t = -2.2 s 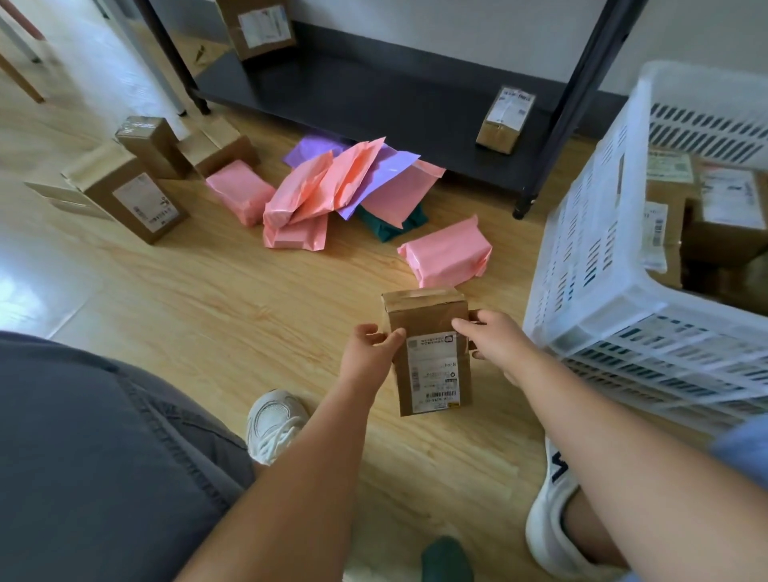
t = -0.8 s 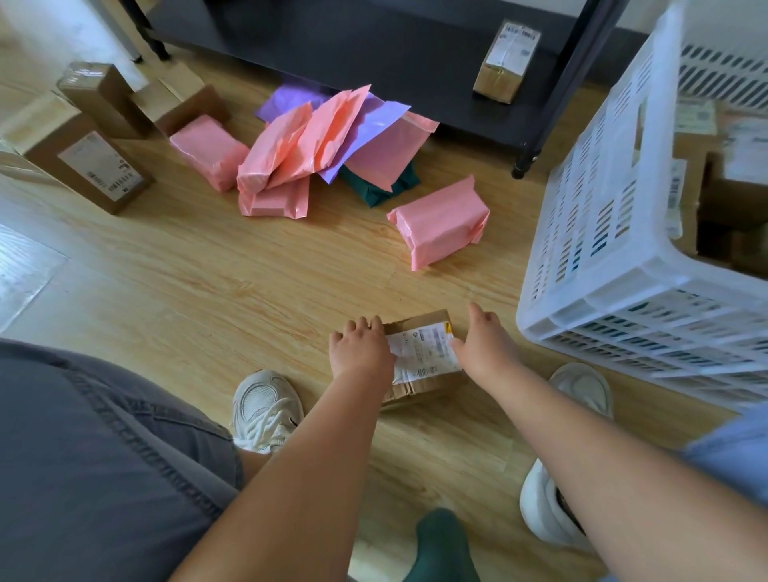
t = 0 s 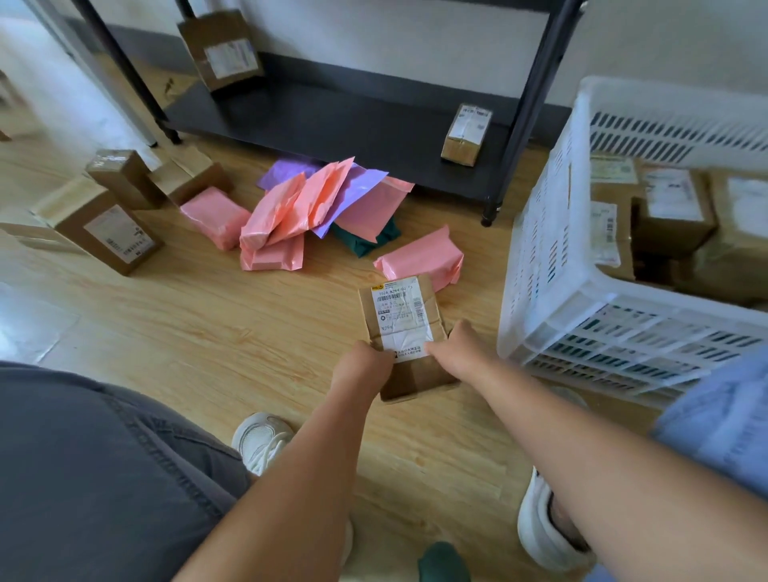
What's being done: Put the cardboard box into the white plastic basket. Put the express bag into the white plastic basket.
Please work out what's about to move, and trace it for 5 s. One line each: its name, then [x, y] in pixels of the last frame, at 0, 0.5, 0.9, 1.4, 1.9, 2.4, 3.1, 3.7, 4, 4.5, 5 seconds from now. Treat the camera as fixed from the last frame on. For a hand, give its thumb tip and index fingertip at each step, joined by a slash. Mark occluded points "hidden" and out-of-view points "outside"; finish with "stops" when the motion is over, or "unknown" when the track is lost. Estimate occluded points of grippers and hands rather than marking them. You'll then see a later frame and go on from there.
cardboard box with yellow-cornered label: [406, 335] [485, 152] [741, 70] outside [722, 250] [705, 253] [699, 259] [693, 263] stops
left hand: [385, 356]/[375, 361] [446, 183]/[436, 183] [685, 88]/[644, 91] [732, 206]/[707, 217] [683, 251]/[657, 265] [673, 245]/[647, 241] [674, 250]/[654, 229] [643, 268]/[657, 241] [650, 268]/[660, 234] [656, 209]/[684, 162] [401, 163]/[393, 100]
right hand: [425, 345]/[447, 336] [509, 187]/[533, 171] [751, 89]/[763, 92] outside [749, 260]/[735, 257] [726, 254]/[719, 258] [712, 264]/[717, 271] [705, 270]/[717, 287] [707, 270]/[719, 284] [736, 213]/[747, 197] [524, 84]/[537, 56]

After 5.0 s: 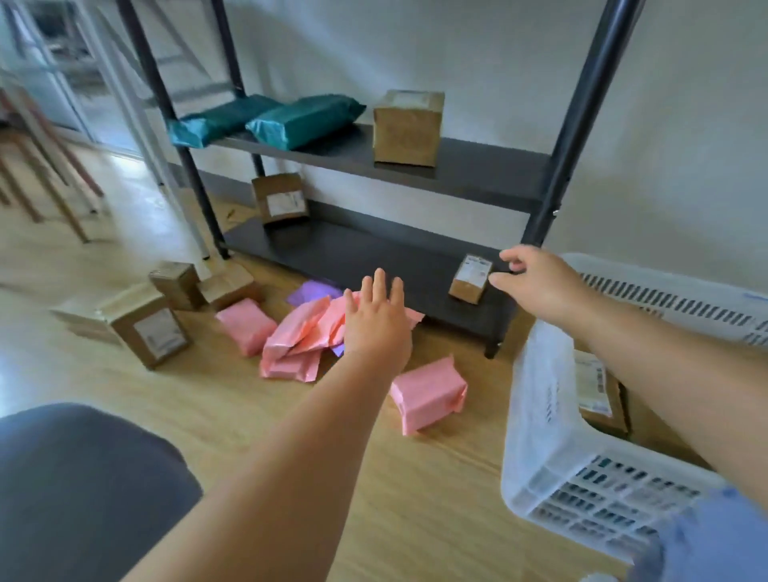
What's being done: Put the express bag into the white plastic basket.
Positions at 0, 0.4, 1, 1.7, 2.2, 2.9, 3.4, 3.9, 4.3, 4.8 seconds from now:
small thick pink express bag: [428, 394] [428, 394] [417, 390] [419, 398] [423, 331] [581, 267] [667, 311] [691, 339] outside outside
left hand: [408, 314]/[404, 269] [283, 352]/[277, 314] [371, 384]/[368, 360] [398, 409]/[396, 411] [388, 322]/[388, 329] [540, 226]/[532, 247] [639, 300]/[614, 276] [674, 338]/[653, 321] [739, 381]/[727, 360] [744, 439]/[749, 444]
right hand: [500, 273]/[509, 252] [370, 299]/[380, 274] [419, 366]/[431, 344] [447, 397]/[451, 377] [443, 358]/[454, 324] [619, 300]/[622, 258] [689, 338]/[696, 338] [708, 374]/[701, 362] outside outside

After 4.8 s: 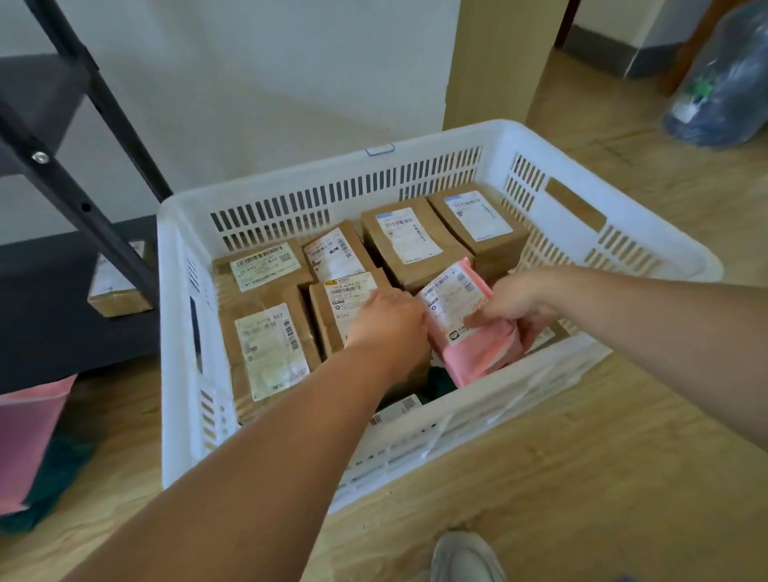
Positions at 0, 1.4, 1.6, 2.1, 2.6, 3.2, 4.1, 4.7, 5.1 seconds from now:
small thick pink express bag: [470, 322] [462, 348] [464, 344] [444, 342] stops
flat purple express bag: outside outside outside outside outside outside [20, 453] [121, 488] [189, 563]
flat pink express bag: [26, 442] [26, 442] [26, 442] [26, 442] [26, 442] [26, 442] [56, 441] [147, 474] [211, 528]
teal express bag: [50, 480] [50, 480] [50, 480] [50, 480] [50, 480] [50, 480] [11, 469] [42, 449] [89, 507]
left hand: [418, 325]/[425, 325] [427, 340]/[425, 339] [427, 337]/[429, 335] [305, 279]/[313, 242] outside outside outside outside/[52, 537] outside
right hand: [467, 327]/[479, 329] [462, 352]/[479, 338] [463, 333]/[480, 319] [395, 246]/[398, 255] [33, 366]/[29, 351] outside [60, 457]/[65, 452] [136, 486]/[158, 476] [191, 554]/[209, 530]

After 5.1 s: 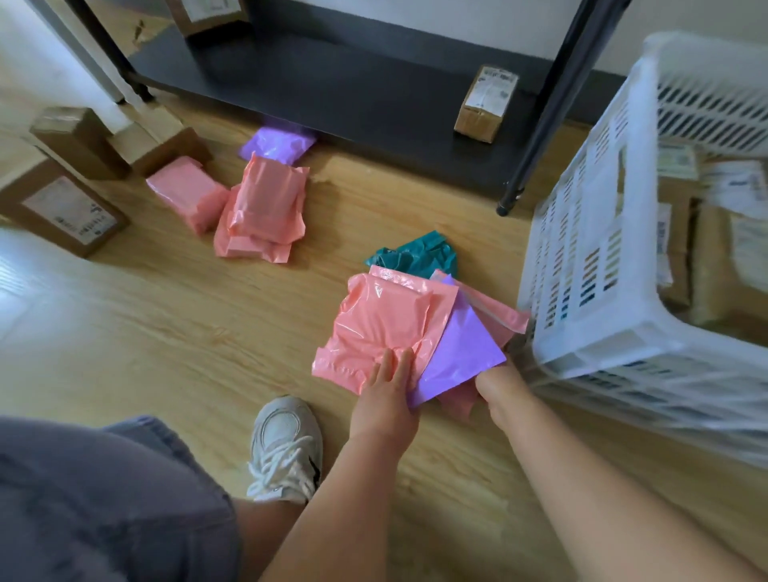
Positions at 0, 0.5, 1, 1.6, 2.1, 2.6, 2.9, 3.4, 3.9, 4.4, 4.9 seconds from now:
flat purple express bag: [456, 346] [451, 346] [446, 352] [446, 346] [446, 338] [463, 304] [562, 199] [566, 201] [569, 218] [636, 200] outside
flat pink express bag: [480, 336] [494, 349] stops
large glossy pink express bag: [384, 330] [361, 337] [358, 332] [354, 329] [371, 342] stops
teal express bag: [414, 260] [460, 395] stops
left hand: [406, 398]/[406, 342] [402, 364]/[380, 339] [374, 379]/[368, 364] [382, 370]/[371, 364] [395, 360]/[396, 345] [400, 307]/[411, 321] [424, 155]/[491, 214] [500, 234]/[492, 209] [529, 165]/[505, 173] [547, 236]/[570, 167] outside
right hand: [463, 341]/[468, 336] [500, 392]/[496, 369] [501, 380]/[504, 361] [476, 401]/[453, 355] [480, 378]/[458, 355] [529, 253]/[513, 270] [703, 157]/[663, 190] [718, 165]/[733, 159] [629, 239]/[657, 198] outside outside

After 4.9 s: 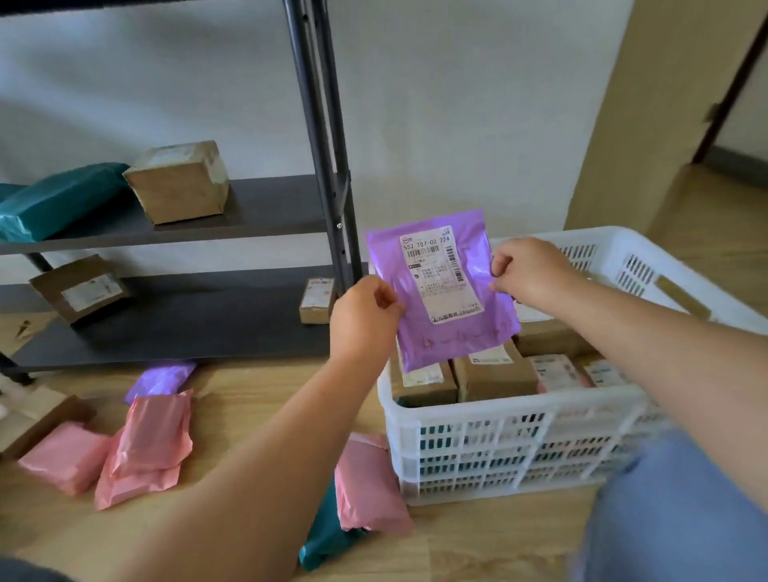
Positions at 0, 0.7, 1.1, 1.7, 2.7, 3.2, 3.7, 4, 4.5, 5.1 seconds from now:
flat purple express bag: [442, 288] [594, 323] [640, 361] [638, 393] [616, 361] stops
flat pink express bag: [368, 485] [368, 485] [368, 485] [368, 485] [368, 485] [368, 485] [358, 468] [357, 468] [341, 469] [340, 441]
left hand: [394, 301]/[392, 303] [564, 332]/[582, 329] [609, 362]/[624, 368] [615, 382]/[613, 386] [399, 303]/[412, 288] [260, 446]/[270, 430] [305, 492]/[308, 487] [293, 502]/[305, 481] [288, 456]/[313, 427] [295, 420]/[302, 430]
right hand: [495, 290]/[492, 282] [663, 312]/[646, 315] [691, 329]/[687, 330] [684, 377]/[668, 372] [496, 287]/[485, 296] [330, 394]/[319, 386] [376, 492]/[367, 481] [363, 500]/[367, 493] [350, 462]/[355, 467] [355, 378]/[350, 387]

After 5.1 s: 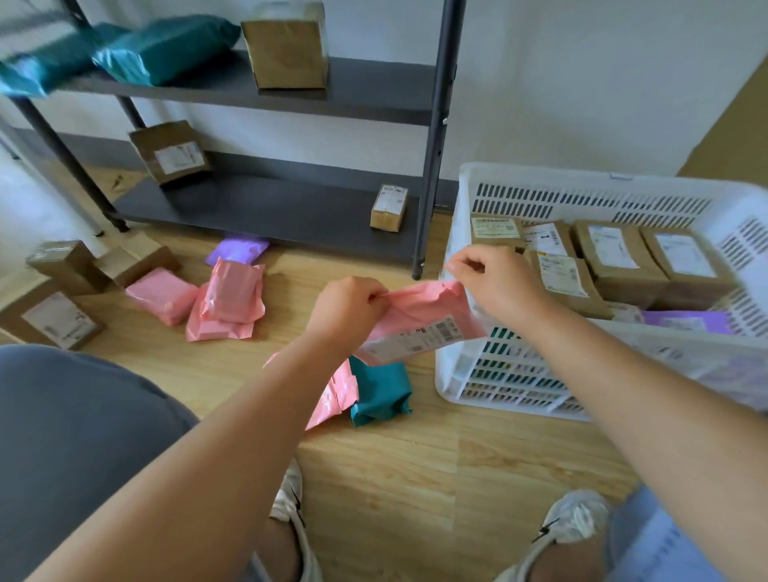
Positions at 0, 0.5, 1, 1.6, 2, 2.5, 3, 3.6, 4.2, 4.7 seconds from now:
flat pink express bag: [416, 322] [396, 323] [391, 269] [409, 272] [412, 271] [411, 272] [498, 216] [678, 254] [642, 323] [628, 328]
left hand: [384, 293]/[386, 304] [371, 292]/[374, 302] [347, 261]/[360, 268] [359, 268]/[366, 273] [377, 271]/[377, 270] [372, 264]/[365, 267] [456, 213]/[458, 208] [642, 238]/[664, 233] [621, 312]/[623, 316] [627, 303]/[628, 310]
right hand: [452, 264]/[443, 273] [497, 239]/[487, 248] [473, 240]/[468, 254] [457, 277]/[466, 268] [462, 273]/[467, 261] [456, 277]/[463, 272] [555, 212]/[557, 214] [751, 243]/[736, 236] [698, 309]/[692, 313] [653, 337]/[660, 334]

